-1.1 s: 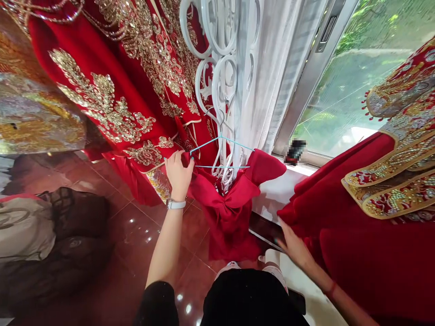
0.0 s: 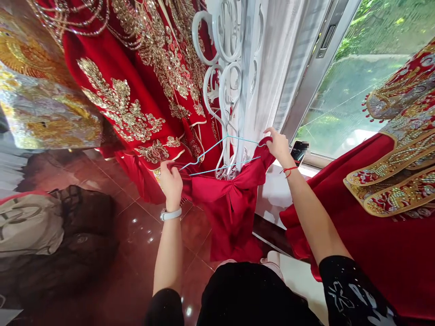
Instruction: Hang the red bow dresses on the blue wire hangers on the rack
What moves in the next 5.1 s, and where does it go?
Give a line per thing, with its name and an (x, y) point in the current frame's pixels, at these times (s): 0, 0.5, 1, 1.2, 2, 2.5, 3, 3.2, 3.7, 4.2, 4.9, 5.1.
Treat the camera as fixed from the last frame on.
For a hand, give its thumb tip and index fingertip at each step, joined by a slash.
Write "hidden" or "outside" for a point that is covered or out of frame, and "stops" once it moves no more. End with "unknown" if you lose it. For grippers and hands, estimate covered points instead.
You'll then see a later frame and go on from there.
red bow dress: (229, 201) (229, 204) (232, 214) (232, 219) (239, 212) (240, 220) (236, 220) (236, 218) (232, 212) (236, 215) (231, 216) (230, 213)
blue wire hanger: (226, 151) (225, 155) (226, 153) (226, 153) (235, 154) (229, 152) (230, 154) (234, 155) (231, 153) stops
left hand: (172, 170)/(173, 163) (169, 178)/(172, 171) (184, 189)/(186, 180) (185, 189)/(190, 181) (184, 204)/(185, 206) (191, 212)/(192, 217) (188, 205)/(192, 206) (179, 201)/(184, 199) (185, 167)/(187, 165) (197, 178)/(197, 168) (177, 191)/(179, 187) (178, 178)/(181, 171)
right hand: (271, 144)/(264, 136) (280, 156)/(274, 152) (277, 175)/(272, 180) (273, 176)/(272, 181) (289, 160)/(286, 155) (262, 168)/(263, 162) (261, 163)/(259, 162) (264, 162)/(261, 156) (268, 156)/(263, 152) (222, 168)/(213, 158) (206, 176)/(202, 176) (206, 177)/(203, 177)

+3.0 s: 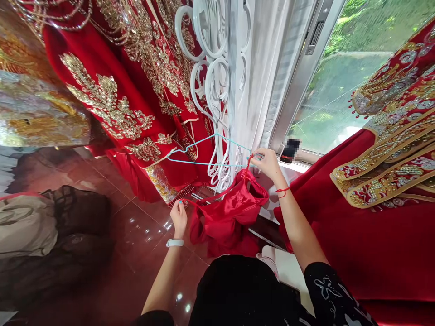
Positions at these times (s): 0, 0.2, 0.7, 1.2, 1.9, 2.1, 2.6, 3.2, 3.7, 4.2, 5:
red bow dress: (229, 216) (228, 214) (224, 208) (227, 210) (223, 211) (222, 209) (220, 209) (221, 206) (224, 207) (229, 205) (233, 204)
left hand: (181, 202)/(186, 203) (172, 198)/(178, 196) (177, 164)/(179, 162) (189, 175)/(188, 165) (169, 188)/(171, 184) (169, 175)/(172, 169) (187, 162)/(191, 150) (193, 186)/(191, 170) (192, 170)/(192, 165) (193, 162)/(195, 162) (196, 163)/(198, 163)
right hand: (252, 160)/(250, 159) (254, 158)/(252, 153) (259, 152)/(254, 149) (213, 165)/(205, 155) (198, 173)/(195, 173) (198, 175)/(195, 175) (199, 175)/(196, 175) (201, 175)/(198, 176) (227, 171)/(220, 164) (276, 169)/(277, 174) (261, 148)/(260, 146)

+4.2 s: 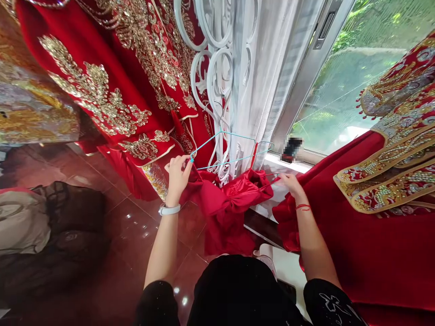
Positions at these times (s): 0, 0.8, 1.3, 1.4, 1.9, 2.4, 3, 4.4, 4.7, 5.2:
red bow dress: (228, 206) (233, 206) (227, 202) (224, 206) (222, 205) (226, 202) (229, 199) (222, 200) (221, 202) (221, 196)
blue wire hanger: (224, 149) (227, 149) (220, 146) (220, 148) (219, 148) (225, 149) (228, 152) (218, 150) (215, 153) (218, 150)
left hand: (191, 161)/(193, 161) (194, 162)/(196, 162) (185, 178)/(173, 167) (185, 184)/(178, 177) (178, 173)/(173, 163) (197, 164)/(196, 162) (246, 163)/(245, 151) (185, 158)/(173, 147) (181, 160)/(179, 153) (153, 172)/(151, 165)
right hand: (276, 170)/(277, 175) (263, 148)/(262, 146) (204, 163)/(199, 155) (191, 167)/(187, 159) (189, 171)/(187, 171) (225, 162)/(219, 158) (270, 159)/(271, 159) (252, 150)/(249, 148) (256, 147)/(250, 150) (263, 147)/(256, 140)

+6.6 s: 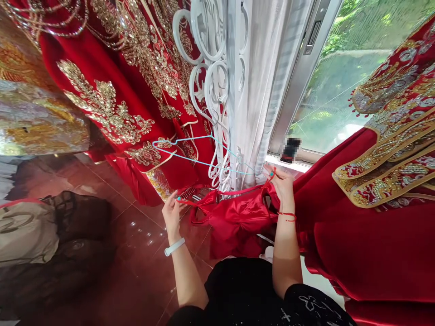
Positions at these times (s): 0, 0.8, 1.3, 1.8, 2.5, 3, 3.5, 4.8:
red bow dress: (235, 216) (232, 213) (227, 214) (229, 212) (232, 209) (228, 208) (227, 208) (231, 206)
blue wire hanger: (211, 153) (210, 158) (215, 155) (223, 154) stops
left hand: (180, 198)/(178, 192) (180, 199)/(177, 196) (177, 197)/(168, 191) (176, 168)/(167, 155) (205, 204)/(205, 207) (173, 191)/(172, 187) (195, 170)/(193, 153) (193, 165)/(194, 163)
right hand: (268, 173)/(268, 167) (245, 159)/(244, 156) (249, 162)/(246, 157) (254, 149)/(251, 151) (196, 174)/(189, 166) (199, 174)/(196, 178) (200, 176)/(197, 177) (269, 181)/(270, 187)

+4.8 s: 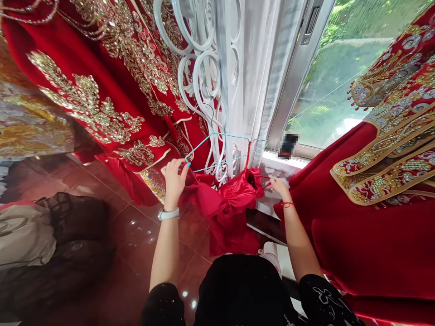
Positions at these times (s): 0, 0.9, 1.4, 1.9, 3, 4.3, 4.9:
red bow dress: (228, 205) (230, 203) (221, 202) (221, 202) (220, 198) (228, 196) (220, 199)
right hand: (266, 179)/(267, 185) (257, 150)/(256, 140) unknown

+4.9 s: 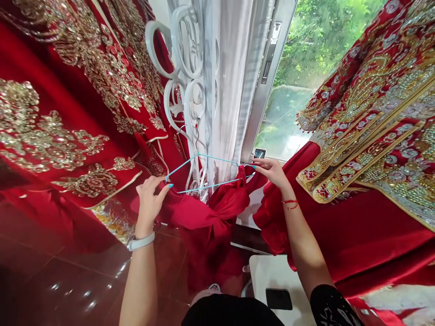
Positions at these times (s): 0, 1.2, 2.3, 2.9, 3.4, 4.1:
red bow dress: (207, 221) (214, 217) (205, 224) (207, 221) (207, 221) (208, 232)
left hand: (169, 184)/(170, 181) (236, 169)/(240, 165) (157, 186)/(149, 174) (155, 185)/(152, 180) (149, 187)/(147, 182) (148, 219)/(153, 211)
right hand: (253, 167)/(251, 162) (237, 158)/(231, 146) (235, 170)/(231, 166) (235, 171)/(234, 167) (239, 163)/(234, 162) (247, 187)/(246, 192)

